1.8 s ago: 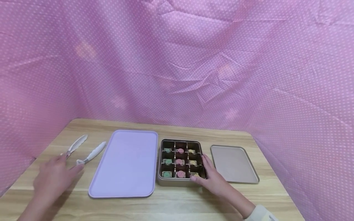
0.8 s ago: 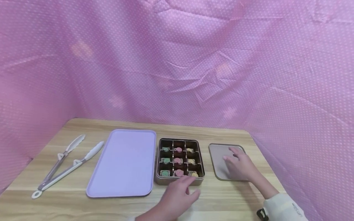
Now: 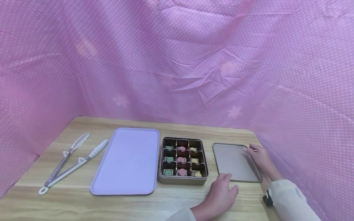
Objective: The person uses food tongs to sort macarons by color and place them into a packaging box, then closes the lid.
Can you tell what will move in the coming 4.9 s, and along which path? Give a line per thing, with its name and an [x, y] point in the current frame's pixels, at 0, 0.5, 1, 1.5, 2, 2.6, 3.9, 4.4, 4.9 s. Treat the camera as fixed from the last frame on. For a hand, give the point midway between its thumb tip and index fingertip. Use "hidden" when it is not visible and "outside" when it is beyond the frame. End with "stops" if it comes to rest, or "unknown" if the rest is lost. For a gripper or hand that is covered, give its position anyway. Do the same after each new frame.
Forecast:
square gold tin lid: [236, 163] [236, 163] [236, 162] [238, 163] [239, 163] [239, 162] [238, 157] [220, 154] [200, 153]
left hand: [232, 179] [224, 169] [221, 168] [222, 169] [221, 169] [223, 171] [216, 165] [197, 162] [175, 161]
right hand: [244, 146] [243, 144] [242, 145] [245, 147] [247, 145] [247, 144] [247, 139] [235, 136] [219, 134]

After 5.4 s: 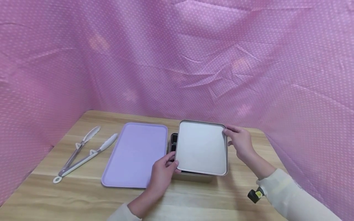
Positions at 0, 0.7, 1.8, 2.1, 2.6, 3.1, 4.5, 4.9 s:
square gold tin lid: [202, 148] [201, 145] [199, 132] [196, 138] [193, 146] [191, 148] [191, 153] [191, 154]
left hand: [175, 156] [172, 153] [168, 135] [168, 127] [173, 127] [172, 128] [173, 134] [172, 135]
right hand: [222, 128] [222, 124] [225, 124] [223, 135] [215, 154] [213, 159] [213, 164] [212, 164]

